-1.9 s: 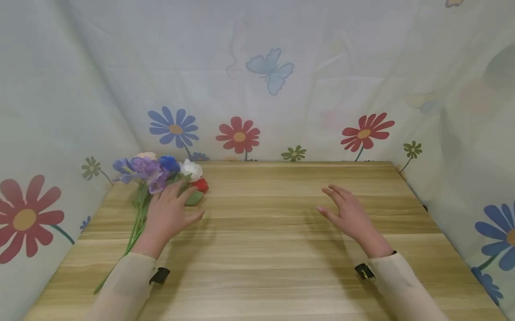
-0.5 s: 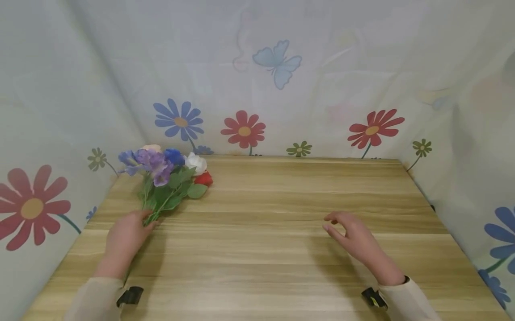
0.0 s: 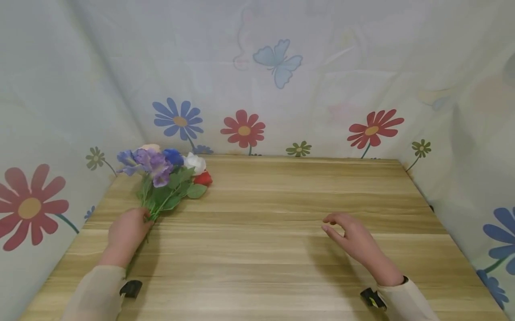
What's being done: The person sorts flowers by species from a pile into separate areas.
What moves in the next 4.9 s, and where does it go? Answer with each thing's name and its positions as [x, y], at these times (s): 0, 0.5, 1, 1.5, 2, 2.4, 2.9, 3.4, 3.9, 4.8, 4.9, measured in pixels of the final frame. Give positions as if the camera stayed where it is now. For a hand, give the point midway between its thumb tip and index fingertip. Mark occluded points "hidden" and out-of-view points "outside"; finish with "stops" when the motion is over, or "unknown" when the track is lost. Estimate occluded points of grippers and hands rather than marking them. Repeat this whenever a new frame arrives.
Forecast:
white rose: [194, 164] [194, 164] [199, 161] [188, 132] [202, 111] [222, 102] [235, 97] [251, 102] [259, 106] [258, 107] [265, 109]
left hand: [149, 218] [150, 215] [152, 212] [158, 190] [175, 176] [200, 174] [222, 173] [240, 176] [250, 178] [255, 177] [250, 177]
right hand: [317, 223] [317, 224] [316, 222] [315, 216] [309, 206] [298, 196] [276, 189] [261, 187] [252, 191] [262, 191] [270, 191]

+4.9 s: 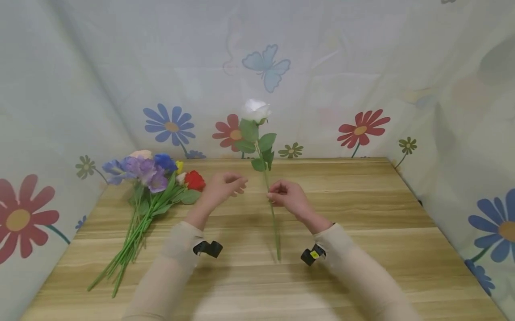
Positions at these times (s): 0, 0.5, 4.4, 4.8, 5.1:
white rose: [256, 111] [289, 111] [374, 162] stops
blue iris: [113, 170] [113, 170] [107, 137] [135, 126] [164, 130]
left hand: [243, 180] [209, 188] [119, 174] [146, 164] [170, 167]
right hand: [264, 192] [295, 189] [394, 196] [359, 180] [327, 180]

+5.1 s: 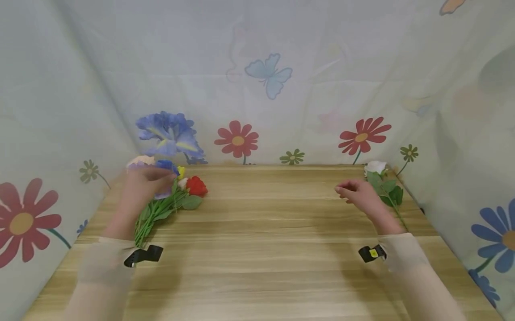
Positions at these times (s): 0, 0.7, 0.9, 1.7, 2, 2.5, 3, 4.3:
blue iris: [168, 136] [225, 150] [235, 152] [249, 156] [250, 156] [249, 152] [271, 154] [331, 175]
left hand: [172, 173] [222, 183] [233, 185] [247, 190] [247, 190] [251, 187] [228, 190] [147, 207]
right hand: [328, 186] [275, 199] [265, 199] [247, 203] [247, 202] [252, 200] [277, 198] [335, 214]

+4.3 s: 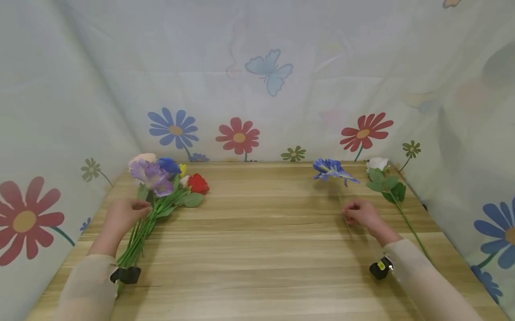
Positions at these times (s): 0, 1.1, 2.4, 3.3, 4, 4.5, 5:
blue iris: [333, 172] [335, 184] stops
blue rose: [168, 167] [166, 167] [168, 138] [218, 127] [240, 129] [248, 127] [294, 127]
left hand: [148, 205] [150, 213] [162, 195] [221, 187] [243, 189] [249, 187] [215, 195]
right hand: [337, 211] [342, 215] [322, 194] [262, 202] [244, 208] [251, 206] [299, 204]

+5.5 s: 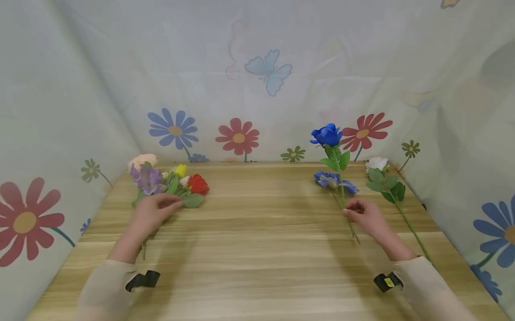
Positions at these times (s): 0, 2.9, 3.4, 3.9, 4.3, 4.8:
blue rose: [327, 136] hidden [396, 173] stops
white tulip: [184, 181] [185, 181] [181, 160] [181, 138] [187, 124] [221, 119]
left hand: [179, 200] [143, 224] [141, 214] [149, 204] [166, 193] [201, 188]

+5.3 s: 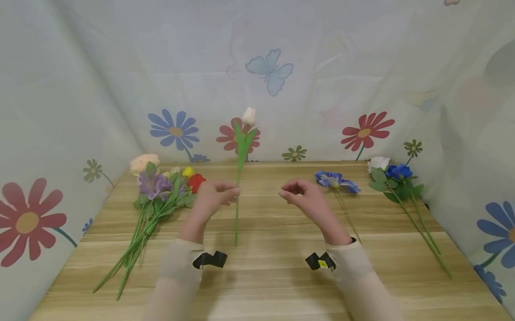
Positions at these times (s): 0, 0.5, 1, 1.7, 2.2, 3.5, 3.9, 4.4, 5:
white tulip: [249, 117] [260, 121] [262, 125] [258, 136] [267, 153] [269, 170] stops
yellow tulip: [188, 172] [188, 172] [188, 172] [188, 172] [188, 172] [187, 172] [188, 174] [189, 159] [197, 130]
left hand: [234, 188] [250, 190] [254, 191] [251, 196] [209, 206] [149, 220] [148, 224] [155, 220] [186, 205]
right hand: [277, 190] [256, 198] [253, 200] [261, 203] [270, 210] [274, 220] [274, 219] [277, 216] [277, 208]

